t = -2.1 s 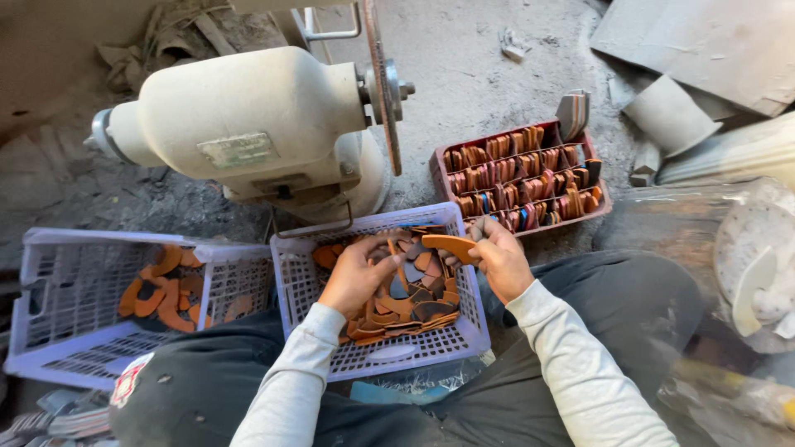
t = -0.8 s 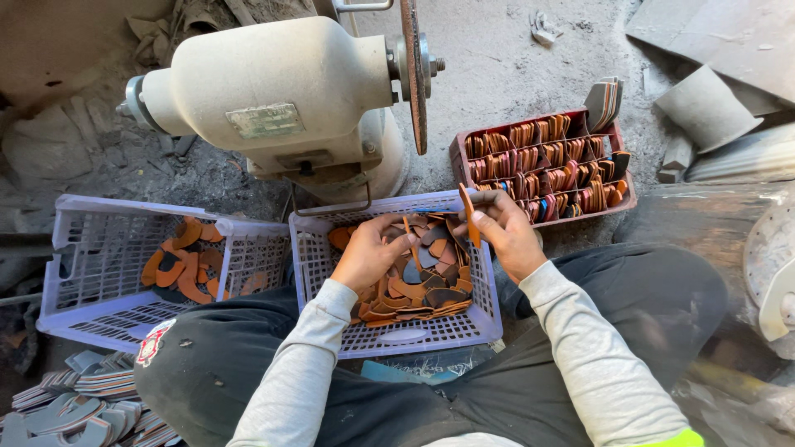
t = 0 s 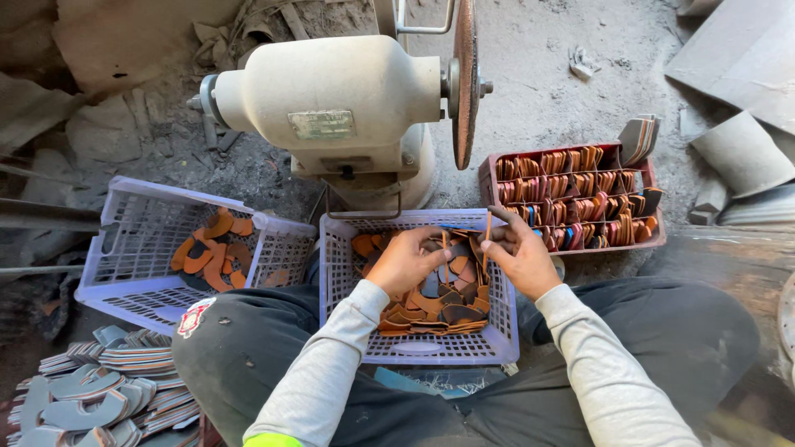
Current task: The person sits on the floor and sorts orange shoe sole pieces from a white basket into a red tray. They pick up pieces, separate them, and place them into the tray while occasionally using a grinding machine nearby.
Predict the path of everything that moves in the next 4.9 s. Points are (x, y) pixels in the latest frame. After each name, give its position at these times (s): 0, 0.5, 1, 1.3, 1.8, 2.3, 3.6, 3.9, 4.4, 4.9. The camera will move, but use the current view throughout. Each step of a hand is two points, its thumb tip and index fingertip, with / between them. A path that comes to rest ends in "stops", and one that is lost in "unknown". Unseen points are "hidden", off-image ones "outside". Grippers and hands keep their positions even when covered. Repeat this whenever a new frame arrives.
stack of curved orange sole pieces: (487, 236) (485, 241) (453, 249) (451, 249) (417, 252) (412, 260) (459, 269) (447, 261) (445, 263) (451, 258)
curved orange sole piece: (445, 245) (439, 262) (438, 275) (438, 281) (412, 276) (404, 275) hidden hidden hidden hidden
left hand: (450, 256)/(445, 239) (449, 254)/(446, 231) (443, 243)/(449, 234) (451, 245)/(454, 237) (420, 249)/(417, 236) (419, 259)/(411, 242) (424, 266)/(420, 245) (425, 272)/(422, 253) (427, 267)/(425, 236) (428, 242)/(435, 241)
right hand: (484, 246)/(490, 209) (484, 244)/(485, 223) (460, 270)/(457, 246) (458, 271)/(457, 248) (471, 258)/(472, 249) (453, 274)/(443, 255) (467, 257)/(447, 257) (445, 282)/(455, 234) (447, 269)/(445, 253) (463, 251)/(462, 241)

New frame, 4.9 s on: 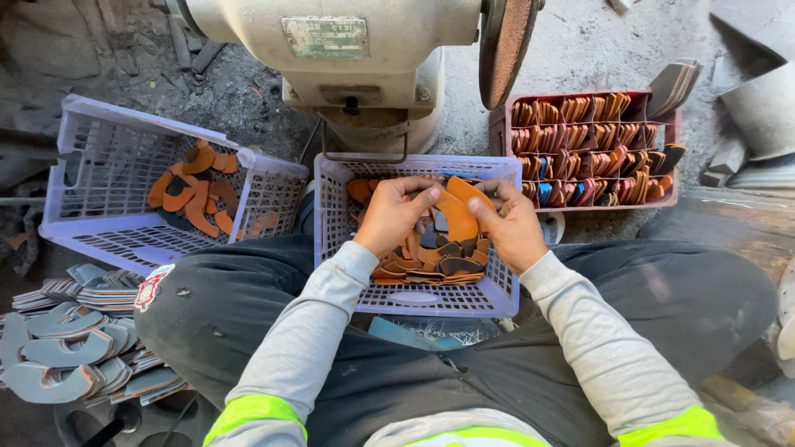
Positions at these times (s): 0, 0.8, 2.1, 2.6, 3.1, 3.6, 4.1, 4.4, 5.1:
stack of curved orange sole pieces: (460, 209) (451, 210) (436, 206) (439, 203) (442, 199) (441, 201) (446, 192) (442, 192) (426, 193)
left hand: (437, 190)/(444, 188) (435, 190)/(444, 180) (421, 173)/(437, 163) (427, 176)/(437, 167) (433, 180)/(439, 164) (432, 184)/(435, 165) (439, 185)/(429, 169) (447, 198)/(439, 201) (420, 196)/(415, 201)
right hand: (474, 202)/(473, 190) (451, 220)/(453, 200) (486, 220)/(475, 192) (449, 238)/(458, 218) (450, 232)/(458, 215) (450, 230)/(459, 212) (454, 222)/(460, 211) (450, 224)/(458, 209) (485, 208)/(493, 198)

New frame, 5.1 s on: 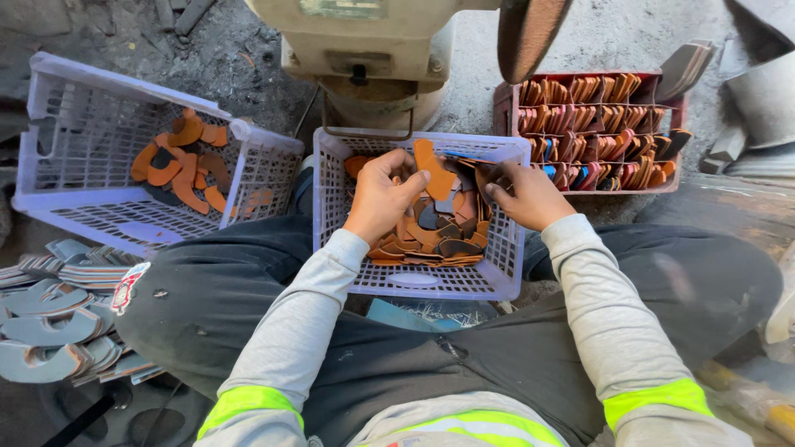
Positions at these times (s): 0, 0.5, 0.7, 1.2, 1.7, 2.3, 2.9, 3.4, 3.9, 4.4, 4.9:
stack of curved orange sole pieces: (434, 171) (421, 158) (423, 160) (447, 188) (461, 207) (465, 189) (487, 184) (691, 69) (650, 86) hidden hidden
left hand: (427, 174)/(422, 180) (415, 163)/(406, 168) (417, 165)/(410, 169) (445, 204)/(445, 185) (456, 211)/(448, 206) (450, 213)/(453, 204) (477, 230)/(467, 218) (461, 236)/(447, 227) (457, 231)/(448, 220) (447, 226)/(435, 220) (462, 238)/(460, 230)
right hand: (491, 188)/(498, 178) (485, 195)/(491, 180) (484, 194)/(491, 182) (467, 188)/(459, 168) (470, 188)/(467, 181) (485, 168)/(483, 165) (503, 172)/(517, 168) (709, 61)/(723, 61) (646, 84)/(658, 85) (627, 92)/(638, 87) (636, 85)/(640, 77)

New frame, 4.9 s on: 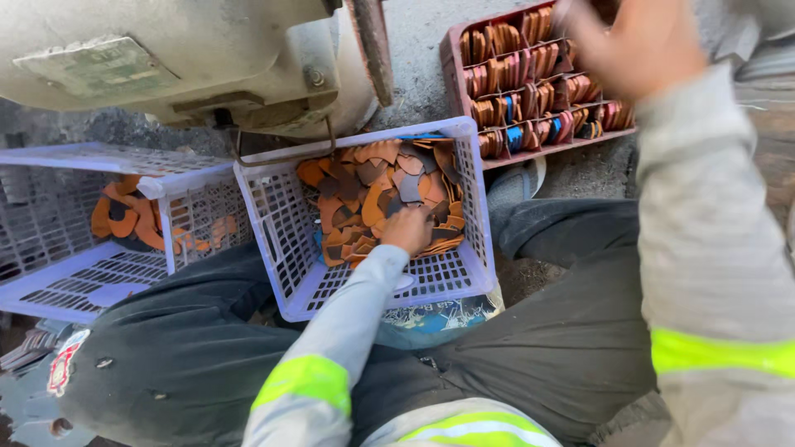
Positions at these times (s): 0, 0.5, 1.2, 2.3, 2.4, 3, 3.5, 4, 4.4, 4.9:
bunch of arched orange sole pieces: hidden hidden hidden (401, 217) (390, 216) (390, 231) (386, 237) (363, 223) (373, 203) (384, 202)
left hand: (433, 224)/(431, 215) (401, 222)/(391, 205) (449, 245)/(444, 241) (436, 248)/(434, 241) (433, 249)/(426, 231) (367, 249)/(382, 245) (368, 244)/(374, 241) (340, 232)/(349, 235) (353, 217)/(371, 247) (333, 206)/(348, 196)
right hand: (574, 24)/(579, 9) (521, 153)/(526, 119) (496, 168)/(502, 131) (492, 154)/(497, 120) (490, 152)/(496, 121) (399, 255)/(393, 205) (396, 231)/(386, 203) (400, 223)/(410, 178) (382, 234)/(377, 219) (391, 202)/(382, 202)

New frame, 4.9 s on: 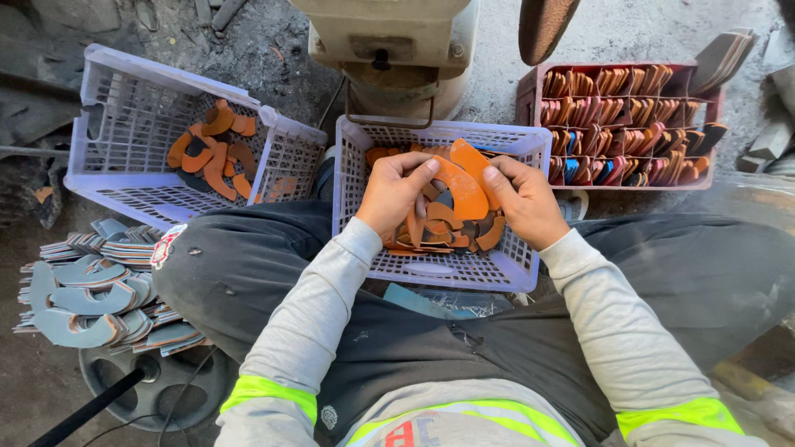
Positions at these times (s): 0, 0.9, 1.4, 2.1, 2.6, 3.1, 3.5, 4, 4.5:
bunch of arched orange sole pieces: (466, 181) (442, 184) (442, 179) (464, 173) (462, 168) (467, 169) (467, 174) (473, 175) (450, 175)
left hand: (435, 164)/(444, 163) (435, 156)/(442, 143) (426, 149)/(440, 137) (427, 150)/(437, 145) (424, 149)/(430, 147) (430, 152)/(437, 152) (441, 160)/(447, 155) (432, 154)/(443, 154) (437, 152)/(443, 135)
right hand: (486, 172)/(472, 175) (449, 215)/(443, 172) (444, 220)/(449, 172) (495, 176)/(464, 168) (487, 172)/(474, 164) (494, 162)/(485, 160) (488, 166)/(483, 165) (504, 151)/(482, 160) (453, 201)/(460, 182)

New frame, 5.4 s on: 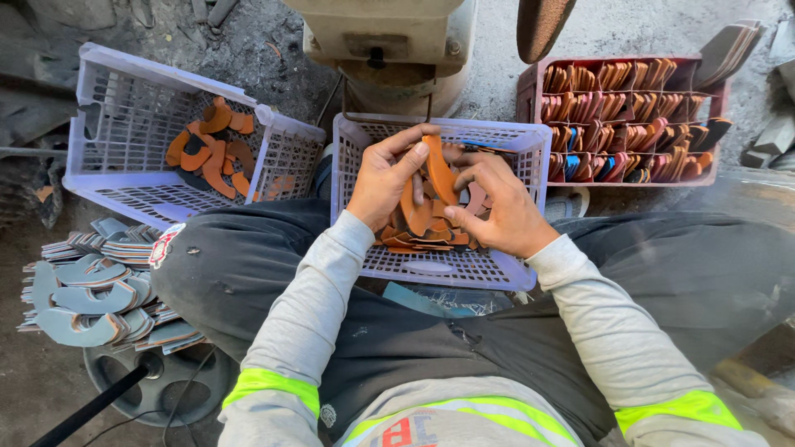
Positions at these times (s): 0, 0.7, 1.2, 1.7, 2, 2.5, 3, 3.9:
bunch of arched orange sole pieces: (439, 171) (516, 150) (736, 55) (691, 70) (690, 73) hidden hidden hidden
small bunch of orange sole pieces: hidden hidden hidden hidden hidden hidden (476, 220) (460, 212)
left hand: (426, 147)/(439, 133) (468, 177)/(467, 162) (458, 210)/(455, 201) (457, 215)/(458, 208) (451, 219)/(454, 211) (503, 209)/(493, 209) (473, 231)/(458, 231) (448, 178)/(451, 169)
right hand: (450, 214)/(464, 187) (523, 155)/(538, 144) (749, 47)/(776, 40) (689, 71)/(724, 46) (684, 78)/(718, 55) unknown

